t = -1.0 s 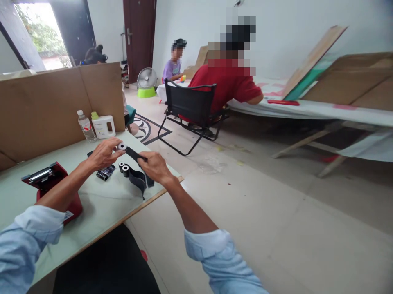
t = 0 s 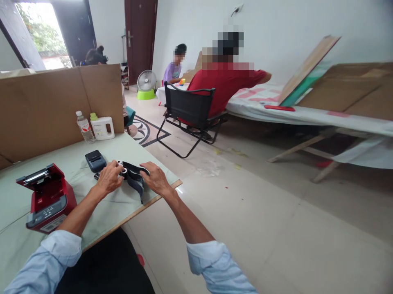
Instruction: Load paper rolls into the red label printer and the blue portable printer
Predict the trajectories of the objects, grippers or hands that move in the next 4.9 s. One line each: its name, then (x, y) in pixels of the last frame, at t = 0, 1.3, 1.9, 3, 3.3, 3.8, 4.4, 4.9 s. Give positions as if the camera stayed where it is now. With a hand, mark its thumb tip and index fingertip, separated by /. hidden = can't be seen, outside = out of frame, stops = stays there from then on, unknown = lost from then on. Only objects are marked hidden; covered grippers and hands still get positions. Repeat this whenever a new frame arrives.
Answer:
red label printer: (50, 201) (50, 201) (49, 213) (54, 207) (55, 206) stops
paper roll with long black tail: (125, 172) (74, 234) (52, 207) (63, 212) (64, 211) (59, 213) (57, 210) (55, 212)
left hand: (121, 177)/(124, 172) (72, 239)/(77, 233) (31, 230)/(34, 217) (38, 228)/(37, 210) (40, 226)/(37, 209) (32, 210)/(27, 193) (29, 211)/(26, 194) (30, 215)/(26, 198)
right hand: (142, 171)/(137, 166) (88, 235)/(75, 228) (59, 208)/(47, 208) (63, 205)/(58, 209) (63, 202)/(59, 209) (65, 214)/(55, 215) (66, 205)/(58, 210) (63, 213)/(56, 215)

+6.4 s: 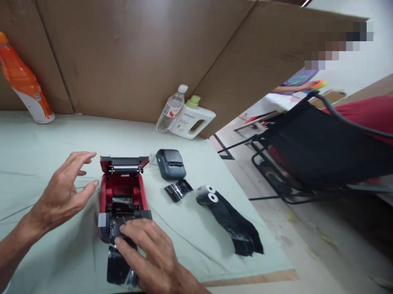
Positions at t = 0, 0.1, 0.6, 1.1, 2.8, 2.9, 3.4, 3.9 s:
paper roll with long black tail: (122, 203) (122, 205) (122, 217) hidden hidden hidden hidden hidden
left hand: (97, 179)/(101, 157) (102, 177)/(103, 150) (104, 197)/(110, 179) (101, 235)/(109, 208) (109, 230)/(103, 199) (109, 230)/(103, 200) (111, 230)/(105, 203) (111, 232)/(104, 210)
right hand: (132, 250)/(116, 244) (134, 257)/(118, 248) (134, 265)/(116, 260) (126, 269)/(114, 260) unknown

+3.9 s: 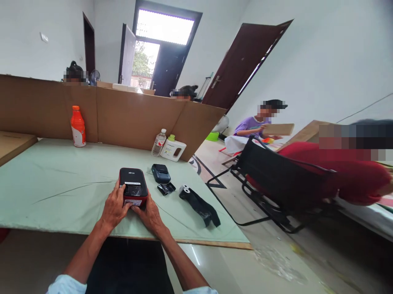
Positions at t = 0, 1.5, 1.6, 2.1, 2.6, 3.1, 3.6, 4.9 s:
red label printer: (133, 186) (112, 170) stops
blue portable printer: (160, 173) (160, 173) (160, 173) (160, 173) (163, 167) (150, 172) (145, 180) (145, 182)
left hand: (128, 201)/(126, 185) (117, 181)/(111, 166) (130, 185)/(130, 173) (153, 184)/(156, 176) (164, 177)/(161, 167) (149, 181)/(146, 168) (143, 190)/(140, 176) (144, 190)/(141, 175)
right hand: (133, 206)/(142, 187) (130, 193)/(132, 182) (143, 190)/(145, 181) (168, 189)/(168, 187) (169, 169)/(169, 171) (155, 178)/(156, 176) (147, 188)/(152, 176) (147, 187)/(153, 174)

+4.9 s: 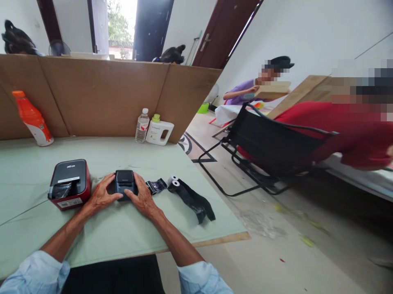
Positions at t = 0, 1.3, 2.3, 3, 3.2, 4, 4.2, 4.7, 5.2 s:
left hand: (122, 195)/(118, 175) (114, 178)/(117, 168) (114, 185)/(118, 183) (116, 180)/(116, 178) (116, 180)/(116, 178) (116, 180)/(114, 179) (116, 178)/(117, 172) (122, 180)/(125, 170) (122, 180)/(125, 169)
right hand: (126, 190)/(132, 172) (121, 194)/(132, 170) (124, 197)/(133, 174) (121, 197)/(131, 172) (121, 198)/(131, 171) (120, 198)/(131, 171) (120, 197)/(131, 170) (122, 193)/(133, 169) (124, 191)/(134, 170)

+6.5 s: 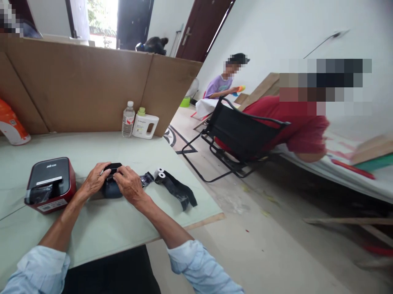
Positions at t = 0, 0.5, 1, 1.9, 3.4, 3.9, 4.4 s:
left hand: (109, 170)/(112, 163) (109, 169)/(112, 163) (109, 167)/(112, 162) (109, 164)/(110, 161) (107, 165)/(111, 161) (108, 162)/(111, 162) (108, 159)/(109, 165)
right hand: (114, 176)/(113, 179) (122, 181)/(120, 176) (113, 181)/(114, 180) (110, 178)/(111, 178) (115, 178)/(115, 180) (113, 177)/(114, 177) (116, 175)/(114, 175)

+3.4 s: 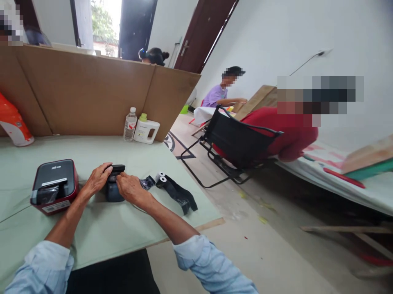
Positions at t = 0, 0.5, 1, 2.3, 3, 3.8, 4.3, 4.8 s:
small glossy black paper roll: (147, 183) (147, 183) (147, 183) (147, 183) (145, 183) (137, 188) (135, 189) (132, 180)
small white and black paper roll: hidden (114, 177) (115, 178) (159, 197) (158, 200) stops
right hand: (118, 181)/(118, 183) (117, 180)/(117, 180) (119, 178)/(117, 178) (160, 205)/(159, 206) (149, 185)/(151, 183) (139, 186)/(139, 185) (136, 190)/(139, 195) (138, 183)/(134, 181)

